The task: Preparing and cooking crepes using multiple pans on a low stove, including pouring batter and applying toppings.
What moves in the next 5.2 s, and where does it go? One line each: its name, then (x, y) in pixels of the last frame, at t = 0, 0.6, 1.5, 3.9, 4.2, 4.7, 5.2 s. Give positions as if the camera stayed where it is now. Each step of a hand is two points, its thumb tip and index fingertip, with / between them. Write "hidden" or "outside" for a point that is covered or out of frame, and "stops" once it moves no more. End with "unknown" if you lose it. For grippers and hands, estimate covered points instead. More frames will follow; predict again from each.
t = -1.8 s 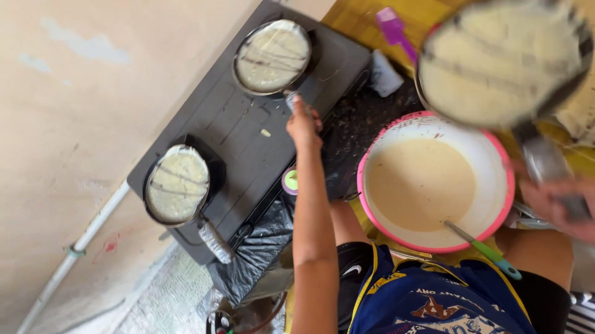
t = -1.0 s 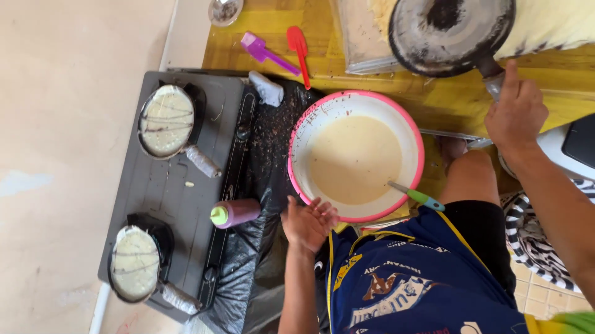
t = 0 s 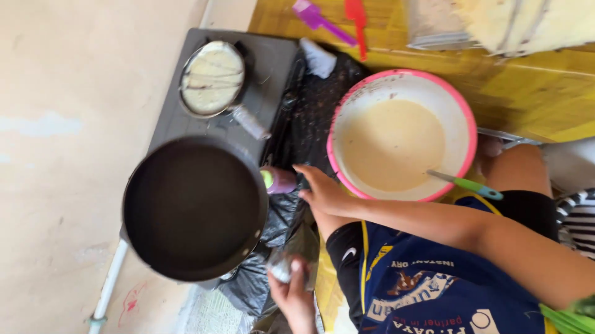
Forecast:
black frying pan with wrapped handle: (194, 208) (299, 171) (409, 150) (253, 158) (272, 156) (320, 137) (341, 136)
purple squeeze bottle with green cap: (280, 180) (356, 121) (524, 173) hidden hidden (260, 166) (260, 166)
ladle with green handle: (462, 183) (462, 183) (462, 183) (462, 183) (462, 183) (462, 183) (438, 136)
left hand: (298, 266)/(286, 256) (325, 251)/(323, 250) (391, 215)/(389, 228) (303, 262)/(316, 255) (309, 254)/(324, 255) (344, 214)/(346, 219) (339, 194)/(340, 211)
right hand: (304, 193)/(296, 167) (337, 130)/(349, 96) (481, 187)/(507, 163) (400, 48)/(397, 47) (413, 48)/(409, 49) (460, 153)/(443, 140) (474, 141)/(486, 143)

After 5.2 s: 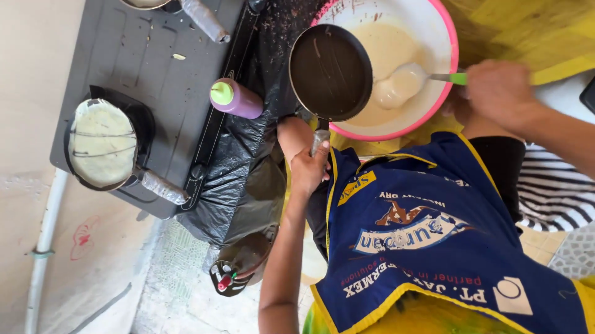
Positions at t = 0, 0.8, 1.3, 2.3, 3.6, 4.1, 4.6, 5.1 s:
black frying pan with wrapped handle: (331, 72) (354, 58) (337, 61) (428, 56) (399, 40) (442, 32) (432, 39) (440, 40)
ladle with green handle: (442, 78) (440, 69) (433, 31) (468, 55) (521, 49) (421, 113) (416, 125) (426, 130)
left hand: (325, 144)/(324, 162) (330, 115)/(333, 134) (328, 141)/(342, 151) (381, 128)/(368, 150) (347, 142)/(330, 152) (330, 149)/(317, 155) (339, 148)/(318, 156) (335, 150)/(322, 154)
right hand: (476, 85)/(487, 88) (511, 86)/(512, 64) (509, 66)/(516, 27) (524, 91)/(536, 70) (557, 104)/(581, 74) (445, 134)/(435, 116) (427, 140)/(425, 125) (473, 127)/(486, 110)

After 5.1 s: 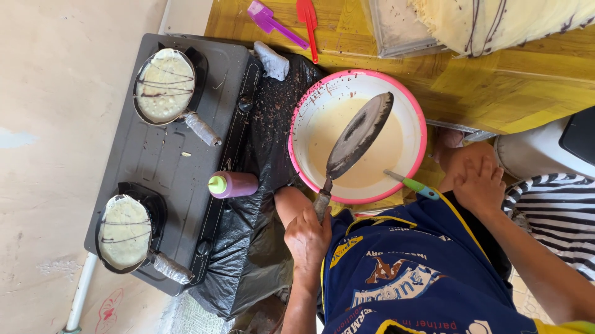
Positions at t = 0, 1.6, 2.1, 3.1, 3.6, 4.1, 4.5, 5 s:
black frying pan with wrapped handle: (361, 135) (255, 136) outside (123, 240) (134, 223) stops
black frying pan with wrapped handle: (125, 233) (125, 233) (124, 233) (346, 79) (312, 76) (276, 73) (244, 71) (223, 151)
left hand: (324, 208)/(313, 212) (286, 221)/(303, 222) outside (167, 272)/(183, 263) unknown
right hand: (459, 177)/(469, 161) (431, 133)/(414, 125) (173, 253)/(190, 253) (428, 128)/(408, 138) unknown

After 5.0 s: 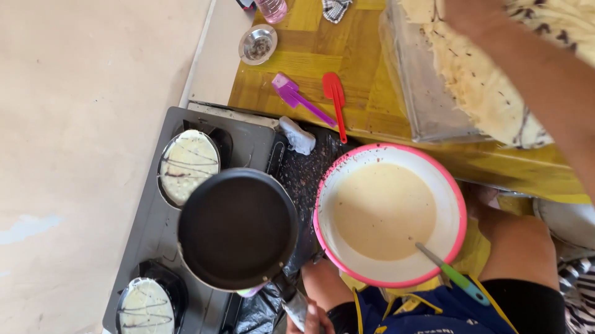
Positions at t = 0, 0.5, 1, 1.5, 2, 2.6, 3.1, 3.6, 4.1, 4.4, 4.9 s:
black frying pan with wrapped handle: (238, 229) (244, 214) outside (290, 276) (358, 257) (194, 281) (217, 283) (323, 245) (325, 226) (329, 227) (318, 226)
purple squeeze bottle with green cap: (249, 290) (249, 290) (249, 290) (370, 245) (468, 252) (314, 224) (279, 240) (251, 252) stops
ladle with green handle: (450, 272) (450, 272) (450, 272) (450, 272) (450, 272) (450, 272) (450, 272) (418, 221) (443, 214) (390, 229) (371, 219)
left hand: (309, 305)/(309, 298) (313, 293)/(317, 290) outside (339, 304)/(347, 316) (386, 287)/(389, 304) (295, 332)/(292, 327) outside/(304, 333) (341, 280)/(345, 293) (332, 256)/(330, 265) (330, 248)/(340, 262) (320, 261)/(335, 271)

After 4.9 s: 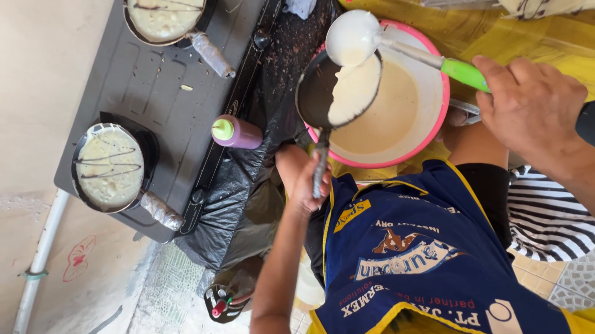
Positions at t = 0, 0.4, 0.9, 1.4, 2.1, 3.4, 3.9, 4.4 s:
black frying pan with wrapped handle: (338, 87) (340, 57) (387, 105) (407, 86) (423, 69) (400, 85) (378, 87) (380, 86)
ladle with green handle: (423, 58) (428, 85) (439, 90) (480, 61) (454, 74) (476, 60) (438, 128) (425, 145)
left hand: (313, 154)/(327, 167) (351, 152)/(358, 158) (361, 137)/(360, 158) (376, 171)/(375, 177) (392, 172)/(392, 173) (364, 165)/(363, 172) (335, 160)/(323, 167) (333, 163)/(323, 168)
right hand: (491, 85)/(484, 55) (509, 118)/(494, 88) (496, 115)/(499, 94) (536, 108)/(541, 76) (526, 110)/(517, 77) (513, 105)/(523, 76) (462, 155)/(457, 139) (437, 160)/(431, 147)

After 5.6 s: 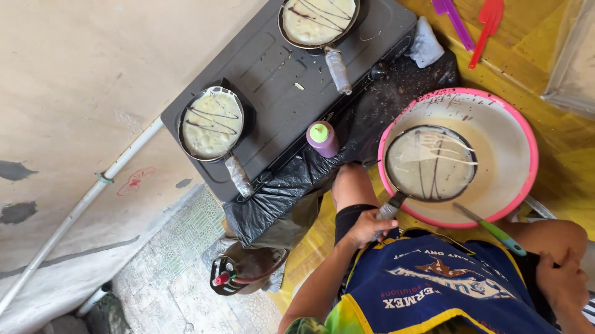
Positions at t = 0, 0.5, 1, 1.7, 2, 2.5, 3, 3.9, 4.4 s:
black frying pan with wrapped handle: (319, 18) (319, 18) (319, 18) (319, 18) (319, 18) outside (533, 91) outside hidden
black frying pan with wrapped handle: (430, 163) (411, 153) (426, 158) (427, 161) (426, 164) (392, 33) (323, 12) (325, 8) (325, 8)
left hand: (396, 222)/(392, 221) (385, 218)/(382, 215) (389, 221)/(384, 220) (392, 228)/(388, 226) (401, 224)/(395, 225) (377, 112)/(380, 119) (337, 60)/(346, 69) (345, 104)/(377, 121) (392, 168)/(407, 179)
right hand: (548, 252)/(575, 250) (525, 254)/(547, 247) (529, 261)/(553, 254) (567, 250)/(568, 259) (424, 115)/(414, 101) (374, 25)/(360, 36) (580, 197)/(573, 211) outside/(574, 155) unknown

